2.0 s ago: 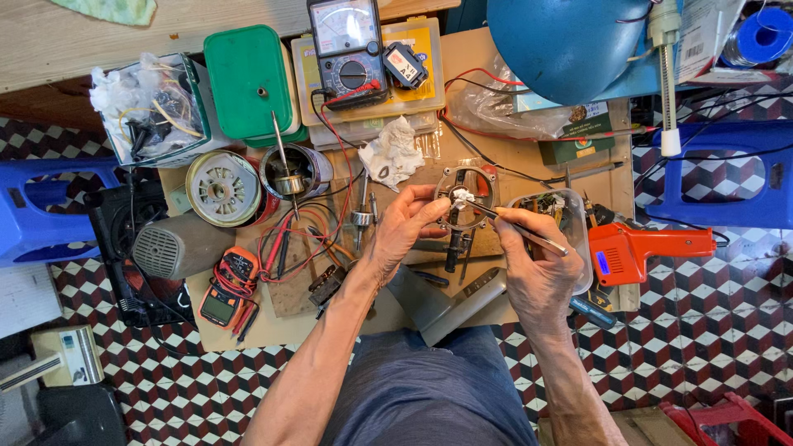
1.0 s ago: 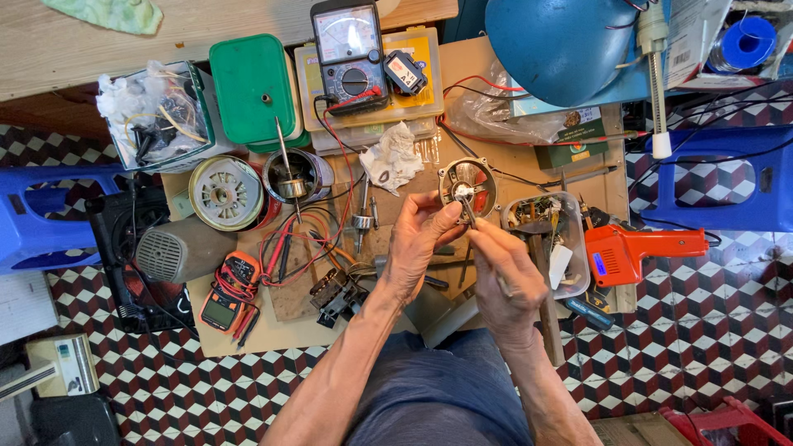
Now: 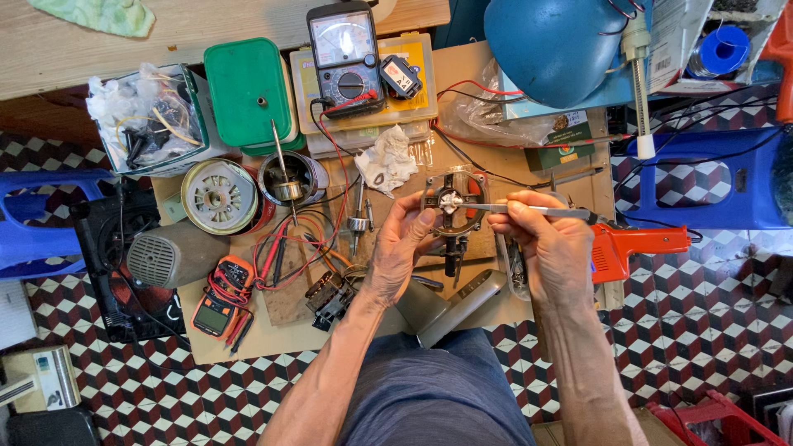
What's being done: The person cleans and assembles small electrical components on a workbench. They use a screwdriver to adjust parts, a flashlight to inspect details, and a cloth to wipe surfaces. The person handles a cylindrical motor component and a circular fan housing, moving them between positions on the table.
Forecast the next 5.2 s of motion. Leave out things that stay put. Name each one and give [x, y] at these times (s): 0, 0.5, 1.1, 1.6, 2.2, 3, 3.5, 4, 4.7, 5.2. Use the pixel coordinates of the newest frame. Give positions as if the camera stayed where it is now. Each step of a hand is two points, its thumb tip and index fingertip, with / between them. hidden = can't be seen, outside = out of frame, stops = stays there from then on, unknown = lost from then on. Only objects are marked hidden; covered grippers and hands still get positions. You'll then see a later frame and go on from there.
round metal motor housing: [454, 202] [450, 192] [419, 180] [419, 179] [416, 180] [423, 185] [414, 187] [427, 181] [424, 191] [424, 191]
metal tweezers: [527, 211] [472, 245] [564, 222] [554, 222] [546, 222] [546, 225] [551, 229] [572, 257] [570, 258] [563, 265]
small white tissue wad: [450, 201] [444, 193] [494, 181] [490, 190] [486, 194] [484, 197] [491, 200] [512, 228] [509, 229] [502, 236]
left hand: [427, 218]/[430, 200] [433, 215]/[428, 200] [396, 196]/[402, 184] [389, 191]/[402, 191] [384, 186]/[403, 191] [386, 189]/[406, 185] [385, 189]/[402, 186] [403, 177]/[414, 174] [382, 228]/[378, 217] [338, 246]/[336, 233]
right hand: [521, 204]/[517, 195] [459, 240]/[461, 227] [556, 215]/[558, 203] [548, 216]/[550, 204] [541, 216]/[542, 207] [544, 220]/[544, 211] [549, 223]/[551, 216] [571, 254]/[571, 245] [568, 253]/[570, 244] [560, 261]/[562, 253]

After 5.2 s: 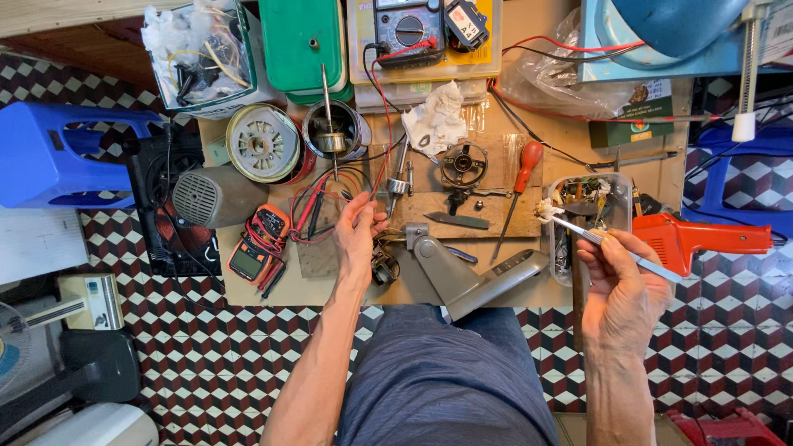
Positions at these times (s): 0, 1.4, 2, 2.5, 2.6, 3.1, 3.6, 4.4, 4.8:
metal tweezers: [615, 248] [606, 258] [582, 208] [568, 183] stops
small white tissue wad: [548, 211] [542, 218] [514, 181] [502, 159] [503, 156] [503, 152] [496, 156] [500, 164] [498, 165]
small metal bushing: [478, 204] [471, 198] [458, 161] [466, 109] [465, 108] [468, 116] [482, 155] [487, 163] [486, 163]
left hand: [368, 207]/[367, 195] [478, 205]/[465, 192] [460, 174]/[450, 158] [466, 127]/[460, 103] [466, 127]/[460, 105] [470, 133]/[464, 109] [482, 169]/[485, 149] [482, 176]/[489, 157] [483, 178]/[488, 158]
right hand: [612, 243]/[615, 235] [605, 253]/[607, 244] [578, 203]/[579, 195] [564, 178]/[564, 169] [565, 176]/[565, 166] [572, 171]/[569, 162] [567, 173]/[567, 163] [572, 177]/[570, 168] [573, 177]/[570, 168]

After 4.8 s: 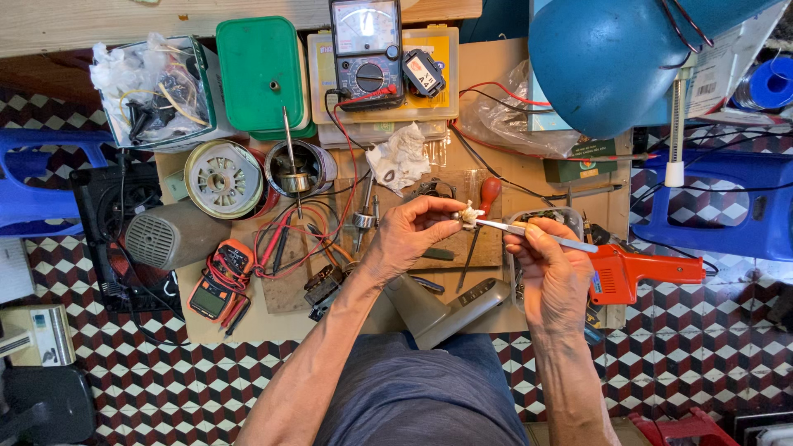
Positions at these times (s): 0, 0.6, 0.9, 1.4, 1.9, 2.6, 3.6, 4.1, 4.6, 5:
metal tweezers: [537, 234] [530, 236] [528, 240] [488, 237] [499, 242] [480, 238] [465, 247] [475, 249] stops
small white tissue wad: [470, 216] [465, 215] [475, 219] [460, 225] [450, 216] [454, 221] [464, 229] [472, 232] stops
small metal bushing: [457, 217] [456, 219] hidden hidden hidden hidden [457, 227] [467, 231] [477, 235] [476, 234]
left hand: [455, 229]/[460, 208] [450, 216]/[460, 210] [465, 224]/[471, 220] [451, 218]/[457, 223] [436, 213]/[447, 213] [439, 212]/[449, 226] [450, 217]/[465, 215] [456, 216]/[477, 216] [462, 225]/[492, 220] [463, 229]/[493, 229]
right hand: [539, 232]/[536, 222] [527, 234]/[527, 224] [531, 236]/[528, 227] [486, 250]/[484, 216] [503, 257]/[503, 230] [488, 252]/[488, 238] [471, 255]/[461, 255] [475, 254]/[465, 252] [489, 258]/[465, 264] [482, 263]/[465, 266]

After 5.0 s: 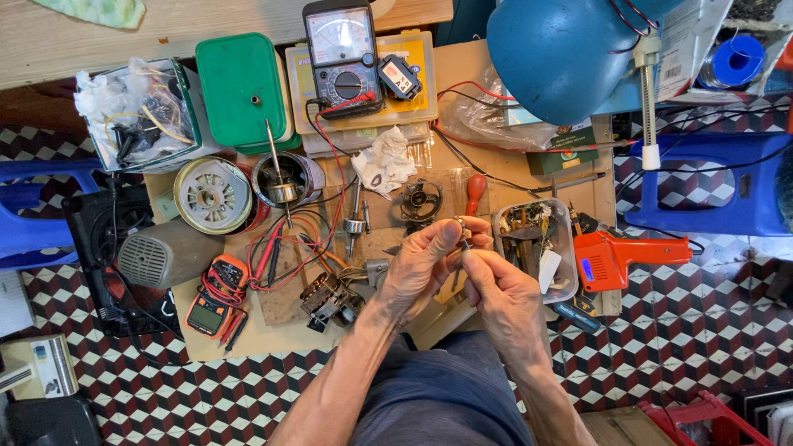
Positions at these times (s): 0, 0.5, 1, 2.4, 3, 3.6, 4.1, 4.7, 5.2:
metal tweezers: [467, 247] [465, 247] [461, 248] [453, 250] [457, 249] [445, 274] [458, 253] [513, 265] [430, 283]
small white tissue wad: [465, 232] [464, 232] [461, 233] hidden [452, 230] [400, 200] [433, 226] hidden hidden
small metal bushing: [462, 233] [461, 229] [459, 233] [455, 237] [454, 237] [400, 206] [439, 238] [430, 258] [423, 275]
left hand: [449, 229]/[479, 227] [443, 225]/[472, 220] [441, 224]/[465, 222] [440, 231]/[466, 231] [439, 237]/[460, 225] [389, 201]/[401, 197] [430, 243]/[430, 228] [391, 214]/[390, 204] [312, 246]/[310, 238]
right hand: [471, 261]/[455, 265] [470, 260]/[453, 267] [467, 257]/[451, 266] [458, 255]/[442, 263] [465, 254]/[447, 268] [450, 277]/[437, 292] [447, 241]/[440, 242] [496, 261]/[492, 256] [430, 271]/[427, 265]

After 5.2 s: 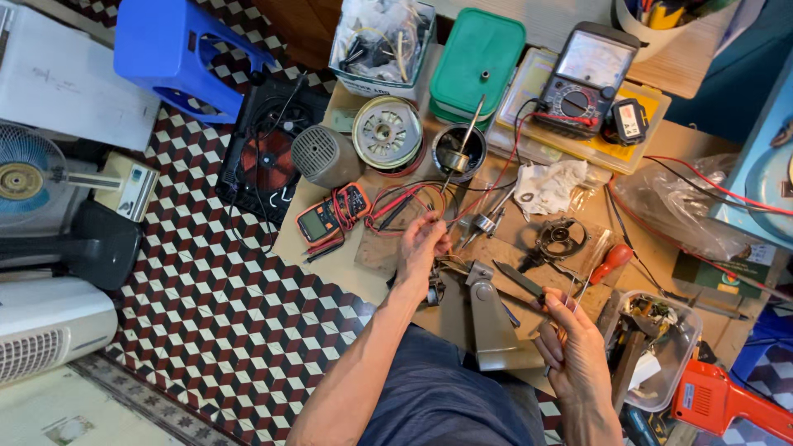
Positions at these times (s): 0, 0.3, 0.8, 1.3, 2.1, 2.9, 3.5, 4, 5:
metal tweezers: [570, 307] [544, 305] [535, 307] [541, 304] [614, 308] [613, 308] [633, 321] [633, 321] hidden
small metal bushing: [544, 300] [518, 308] [512, 311] [517, 307] [582, 296] [568, 259] [577, 242] [588, 223] [784, 260]
small black flashlight: [626, 123] [626, 123] [626, 123] [626, 123] [626, 123] [626, 123] [626, 123] [669, 183] [745, 267]
left hand: [440, 223]/[436, 217] [389, 176]/[386, 169] [394, 151]/[392, 145] [399, 173]/[398, 167] [572, 301]/[584, 276] [566, 270]/[566, 249] [542, 246]/[539, 238] [582, 237]/[585, 212] [780, 278]/[786, 248]
right hand: [555, 300]/[550, 294] [533, 308]/[528, 303] [526, 312]/[521, 307] [530, 308]/[524, 304] [598, 301]/[583, 300] [590, 313]/[606, 303] [625, 180]/[686, 142] [691, 180]/[675, 173] outside/[752, 257]

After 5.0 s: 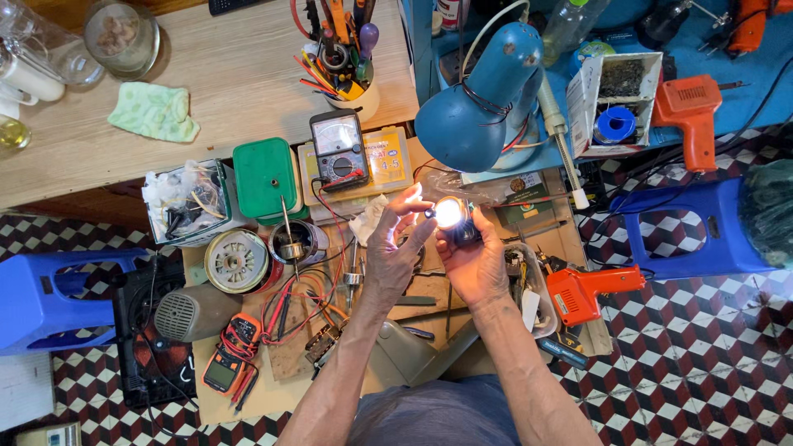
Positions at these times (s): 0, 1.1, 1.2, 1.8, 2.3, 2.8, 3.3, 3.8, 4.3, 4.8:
left hand: [434, 224]/[428, 205] [431, 223]/[424, 206] [430, 222]/[421, 206] [428, 223]/[415, 210] [429, 223]/[423, 205] [434, 220]/[420, 186] [430, 221]/[416, 184] [435, 225]/[419, 191] [435, 228]/[430, 211] [432, 227]/[423, 194]
right hand: [480, 212]/[461, 211] [475, 213]/[457, 211] [474, 213]/[457, 213] [475, 213]/[457, 212] [476, 214]/[459, 214] [476, 213]/[458, 215] [474, 213]/[457, 213] [468, 208]/[448, 209] [464, 212]/[448, 210] [463, 213]/[443, 213]

